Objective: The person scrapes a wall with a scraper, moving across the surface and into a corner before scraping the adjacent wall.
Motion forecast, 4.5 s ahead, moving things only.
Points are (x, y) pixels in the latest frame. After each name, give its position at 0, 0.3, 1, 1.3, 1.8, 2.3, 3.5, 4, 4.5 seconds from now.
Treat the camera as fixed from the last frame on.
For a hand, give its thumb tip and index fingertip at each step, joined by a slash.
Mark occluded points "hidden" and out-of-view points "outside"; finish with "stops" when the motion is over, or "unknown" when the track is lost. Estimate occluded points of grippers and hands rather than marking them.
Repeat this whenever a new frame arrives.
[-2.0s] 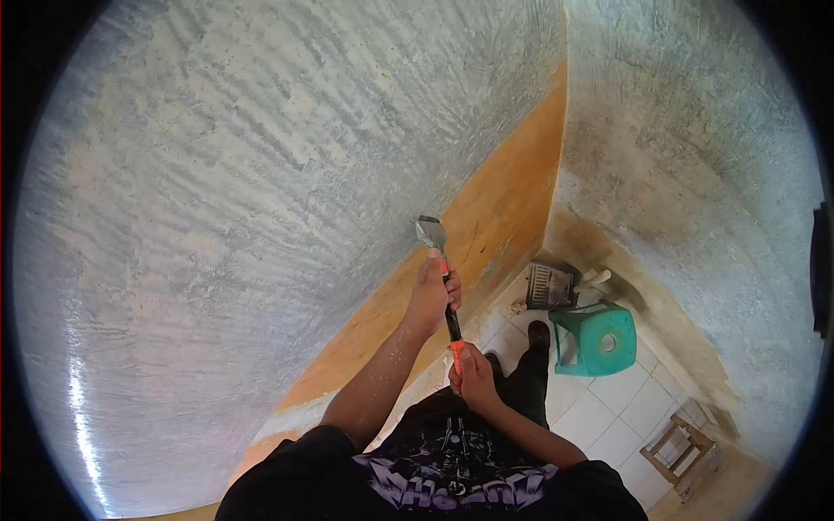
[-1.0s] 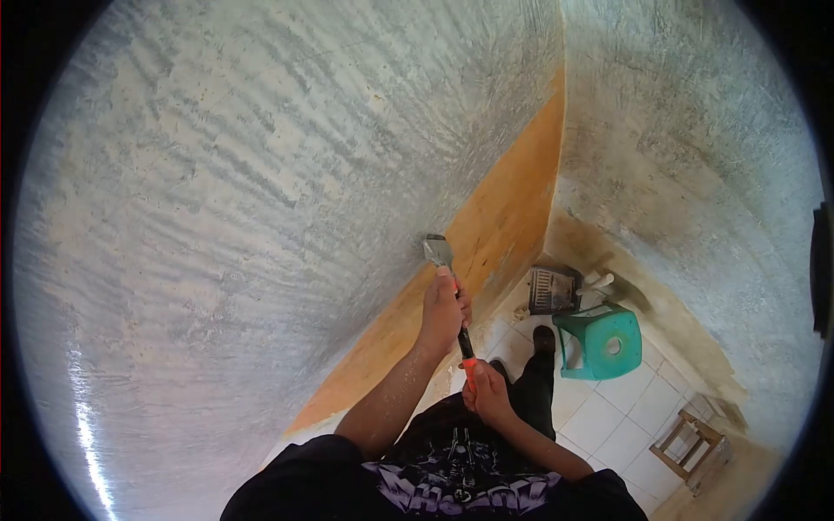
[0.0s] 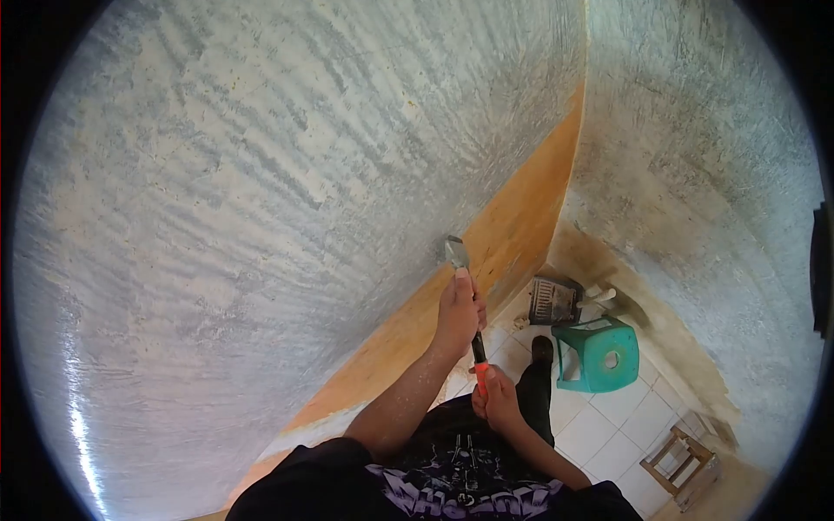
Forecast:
long scraper with black and orange handle: (472, 314) (474, 313) (480, 306) (487, 301) (488, 301) (515, 265) (518, 266) (547, 228) (572, 193)
left hand: (457, 271)/(472, 290) (459, 269)/(474, 289) (466, 262)/(481, 283) (474, 255)/(488, 275) (477, 249)/(492, 269) (505, 219)/(514, 242) (505, 215)/(518, 237) (537, 176)/(547, 202) (564, 143)/(572, 169)
right hand: (489, 370)/(469, 376) (492, 369)/(472, 374) (499, 361)/(479, 366) (508, 355)/(486, 362) (509, 351)/(489, 360) (531, 321)/(504, 327) (538, 322)/(516, 321) (565, 286)/(540, 288) (589, 249)/(570, 250)

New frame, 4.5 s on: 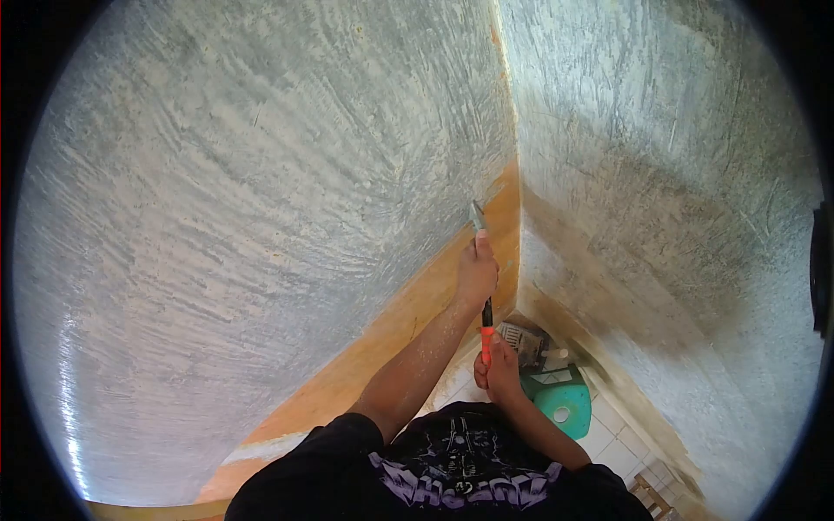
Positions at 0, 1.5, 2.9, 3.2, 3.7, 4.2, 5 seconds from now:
long scraper with black and orange handle: (485, 281) (396, 399) (379, 390) stops
left hand: (481, 232)/(491, 255) (350, 374)/(382, 378) (349, 353)/(376, 369) (348, 357)/(373, 373) (347, 356)/(374, 370) stops
right hand: (495, 336)/(479, 334) (438, 434)/(431, 435) (396, 433)/(389, 436) (395, 434)/(388, 437) (392, 435)/(386, 437) (392, 434)/(388, 438) (398, 432)/(394, 434)

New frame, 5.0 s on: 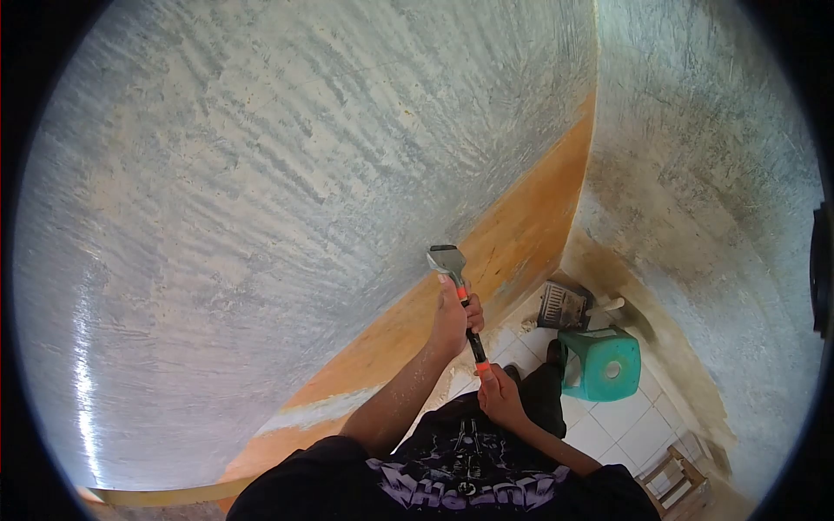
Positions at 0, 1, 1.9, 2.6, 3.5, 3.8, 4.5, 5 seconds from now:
long scraper with black and orange handle: (469, 319) (476, 308) (483, 305) (493, 298) (512, 268) (500, 287) stops
left hand: (440, 273)/(469, 290) (452, 261)/(477, 281) (460, 253)/(487, 274) (466, 244)/(494, 265) (487, 219)/(511, 241) (473, 236)/(501, 254) stops
right hand: (485, 372)/(476, 378) (486, 365)/(476, 374) (501, 357)/(487, 369) (509, 351)/(498, 362) (522, 333)/(505, 344) (518, 345)/(507, 342) (519, 354)/(517, 341) (514, 355)/(512, 340)

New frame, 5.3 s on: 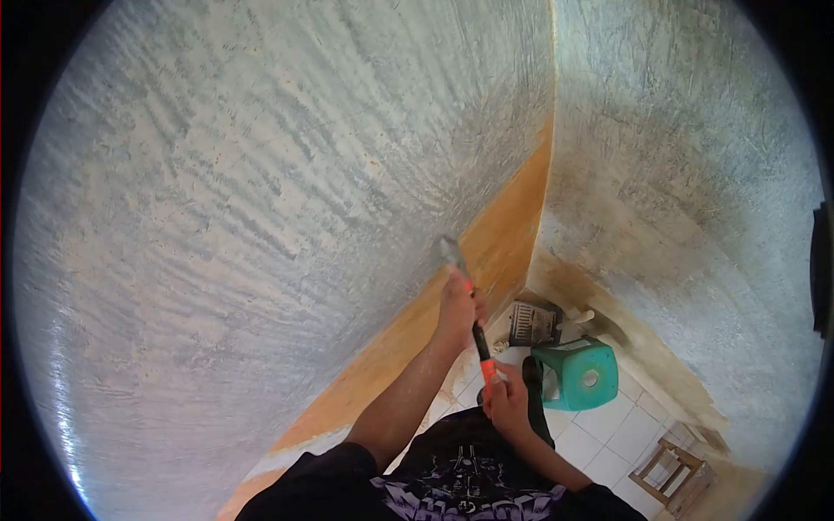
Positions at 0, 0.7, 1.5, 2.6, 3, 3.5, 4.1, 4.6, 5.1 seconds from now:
long scraper with black and orange handle: (474, 313) (485, 296) (488, 299) (497, 286) (507, 270) (526, 246) (537, 232) (539, 231) (551, 216)
left hand: (449, 261)/(476, 281) (460, 247)/(483, 268) (458, 255)/(483, 274) (476, 232)/(497, 254) (486, 216)/(507, 239) (503, 198)/(523, 222) (514, 183)/(534, 206) (521, 179)/(539, 203) (529, 168)/(547, 191)
right hand: (492, 377)/(488, 364) (500, 363)/(495, 351) (506, 365)/(501, 354) (516, 348)/(509, 338) (524, 335)/(517, 326) (542, 314)/(534, 306) (553, 296)/(546, 288) (559, 293)/(548, 289) (568, 277)/(559, 271)

